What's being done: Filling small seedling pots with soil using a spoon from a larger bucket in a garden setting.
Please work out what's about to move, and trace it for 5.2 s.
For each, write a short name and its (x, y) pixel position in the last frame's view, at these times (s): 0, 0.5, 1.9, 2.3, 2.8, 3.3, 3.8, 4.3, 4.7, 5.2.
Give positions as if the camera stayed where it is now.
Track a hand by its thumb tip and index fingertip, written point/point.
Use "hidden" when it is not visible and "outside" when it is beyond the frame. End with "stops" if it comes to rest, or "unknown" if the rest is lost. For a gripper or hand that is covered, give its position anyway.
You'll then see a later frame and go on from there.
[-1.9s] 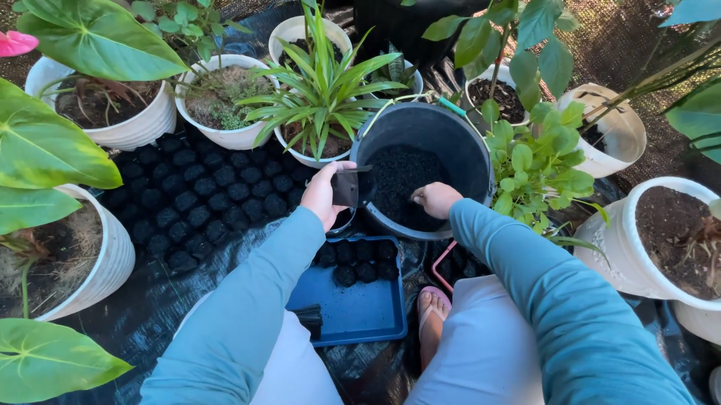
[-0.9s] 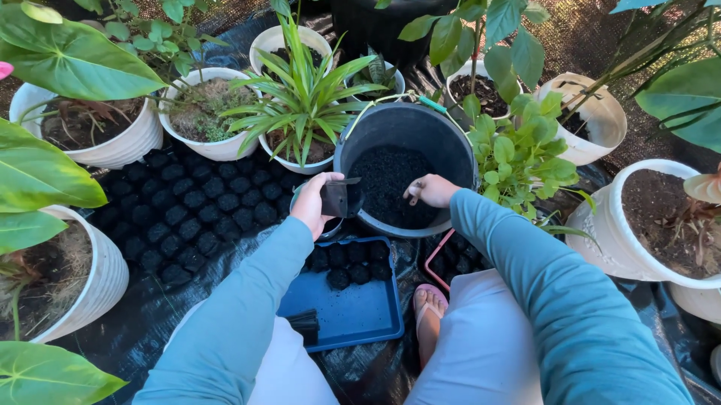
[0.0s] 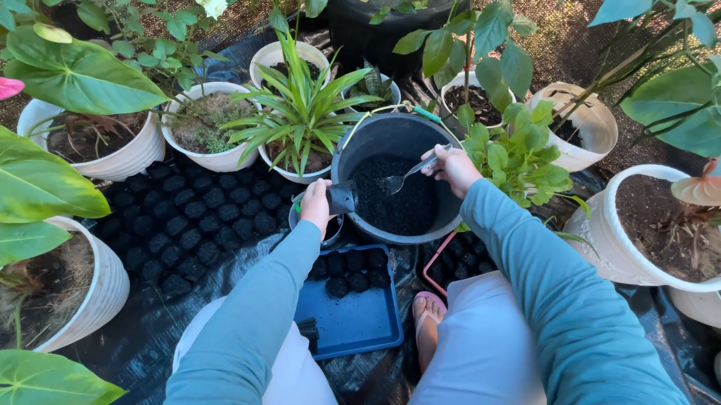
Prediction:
small black seedling bag: (341, 198) (356, 198) (332, 223) (336, 226) (342, 222) (341, 214) (331, 212) stops
metal spoon: (410, 172) (389, 175) (348, 220) (349, 217) (348, 224) (354, 221) (406, 151) (417, 188) (412, 208) (415, 201)
left hand: (321, 177)/(332, 180) (334, 177)/(347, 180) (325, 193)/(345, 199) (326, 201)/(344, 199) (327, 197)/(345, 198) (326, 193)/(342, 193) (324, 192)/(328, 192) (317, 193)/(334, 187) stops
right hand: (439, 145)/(423, 156) (411, 150)/(396, 160) (361, 243)/(351, 233) (363, 237)/(354, 232) (358, 239)/(351, 235) (361, 231)/(358, 226) (433, 144)/(419, 146) (420, 186)/(419, 189) (414, 204)/(413, 208) (422, 188)/(414, 197)

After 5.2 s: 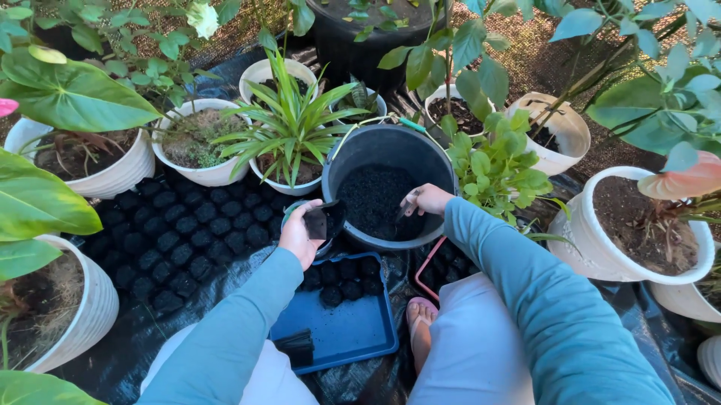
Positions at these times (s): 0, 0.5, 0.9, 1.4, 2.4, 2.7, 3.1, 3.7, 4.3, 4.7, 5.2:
small black seedling bag: (323, 222) (321, 221) (323, 221) (326, 221) (333, 218) (333, 219) (342, 229) (340, 222) (322, 215) stops
metal spoon: (403, 209) (426, 212) (431, 215) (423, 212) (346, 210) (343, 216) (354, 217) (355, 216) (383, 189) (376, 197) (374, 211)
left hand: (312, 202)/(324, 195) (310, 201)/(322, 195) (312, 200)/(324, 194) (317, 202)/(323, 200) (317, 202)/(332, 198) (313, 200)/(335, 194) (325, 204)/(348, 201) (320, 203)/(346, 201) (300, 202)/(319, 203) stops
right hand: (409, 197)/(401, 205) (434, 198)/(426, 204) (444, 197)/(435, 204) (443, 187)/(434, 197) (363, 211)/(355, 209) (366, 241)/(355, 233) (380, 226)/(366, 226) (382, 214)/(369, 219) (393, 177)/(386, 178) (381, 194)/(375, 194) (375, 204)/(371, 209)

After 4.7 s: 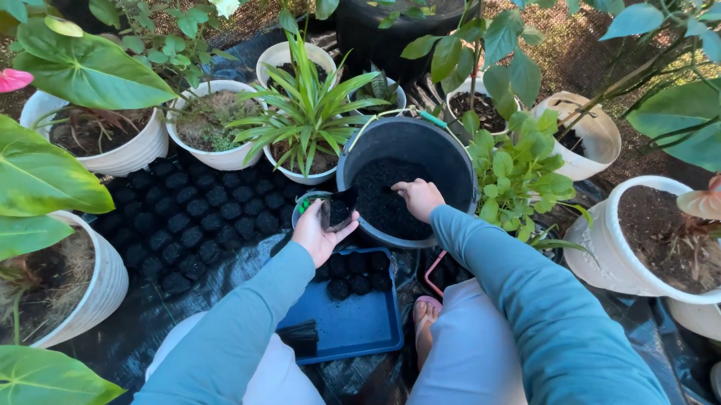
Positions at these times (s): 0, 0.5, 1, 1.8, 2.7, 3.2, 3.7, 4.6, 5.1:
small black seedling bag: (338, 210) (342, 213) (342, 213) (342, 210) (341, 211) (340, 211) (356, 231) (343, 219) (347, 218)
metal spoon: (395, 194) (392, 208) (409, 204) (412, 210) (413, 203) (408, 207) (406, 207) (409, 176) (367, 217)
left hand: (319, 196)/(333, 199) (322, 198)/(337, 200) (323, 196)/(340, 194) (323, 196)/(339, 194) (322, 196)/(338, 193) (321, 195)/(337, 191) (334, 218)/(349, 212) (321, 207)/(336, 201) (326, 203)/(341, 201)
right hand: (402, 191)/(395, 190) (394, 201)/(389, 206) (424, 185)/(413, 195) (432, 192)/(420, 197) (432, 189)/(419, 192) (424, 196)/(410, 199) (422, 193)/(410, 198) (451, 135)/(427, 154) (382, 217)/(373, 216)

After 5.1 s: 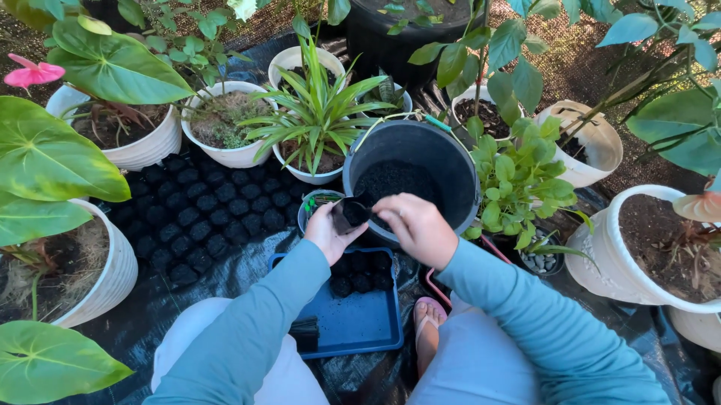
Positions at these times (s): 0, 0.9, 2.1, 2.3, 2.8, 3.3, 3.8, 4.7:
metal spoon: (370, 210) (366, 215) (416, 169) (409, 187) (404, 208) (399, 209) (409, 196) (407, 208)
right hand: (384, 211)/(375, 210) (384, 233)/(374, 226) (452, 153)/(435, 158) (428, 168)/(420, 173) (406, 205)/(403, 205) (401, 202)/(398, 207) (420, 177)/(411, 187) (420, 187)/(413, 197)

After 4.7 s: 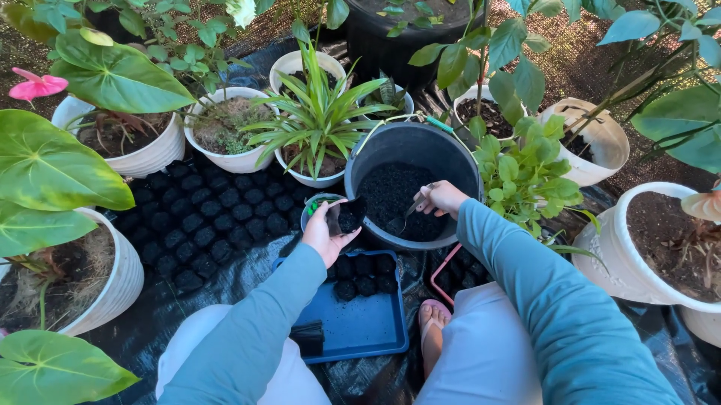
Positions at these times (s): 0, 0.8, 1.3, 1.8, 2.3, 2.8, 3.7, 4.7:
metal spoon: (410, 210) (409, 208) (409, 200) (415, 177) (362, 215) (366, 216) stops
left hand: (328, 197)/(338, 201) (325, 198)/(332, 204) (323, 199)/(330, 207) (323, 203)/(332, 210) (333, 198)/(351, 203) (330, 194)/(353, 195) stops
right hand: (423, 188)/(416, 199) (425, 185)/(416, 196) (428, 175)/(417, 188) (449, 143)/(431, 157) (371, 228)/(366, 226) (401, 236)/(383, 227) (386, 240)/(367, 234) (391, 239)/(375, 232)

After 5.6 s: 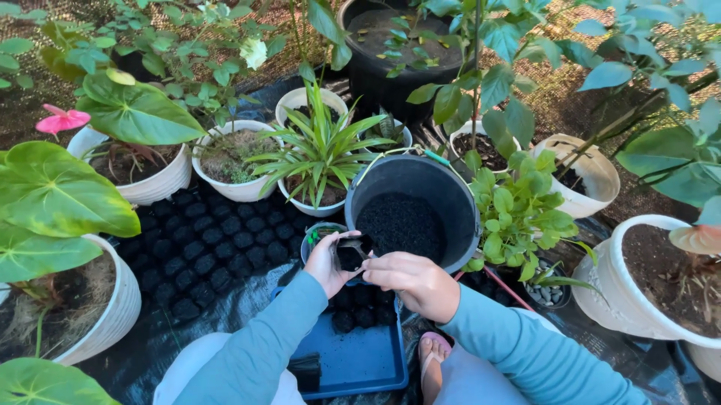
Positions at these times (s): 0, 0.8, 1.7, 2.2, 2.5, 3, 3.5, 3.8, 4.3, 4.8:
small black seedling bag: (351, 253) (341, 245) (336, 240) (337, 242) (336, 245) (341, 245) (341, 245) (342, 244) (342, 242) (350, 243)
metal spoon: (362, 252) (386, 237) (393, 232) (391, 243) (405, 234) (412, 232) (404, 237) (407, 237) (412, 211) (365, 234)
left hand: (336, 230)/(359, 229) (322, 231)/(332, 234) (318, 220)/(326, 223) (318, 223)/(332, 223) (319, 225)/(335, 224) (326, 225)/(337, 226) (324, 224)/(337, 224) (326, 223)/(338, 224) (321, 227)/(330, 235) (329, 226)/(347, 229)
right hand: (381, 282)/(363, 276) (418, 260)/(398, 244) (396, 231)/(392, 229) (394, 234)/(389, 239) (416, 214)/(407, 226) (431, 221)/(419, 224) (419, 227)/(407, 230) (426, 221)/(414, 228) (447, 187)/(428, 196) (383, 242)/(373, 238)

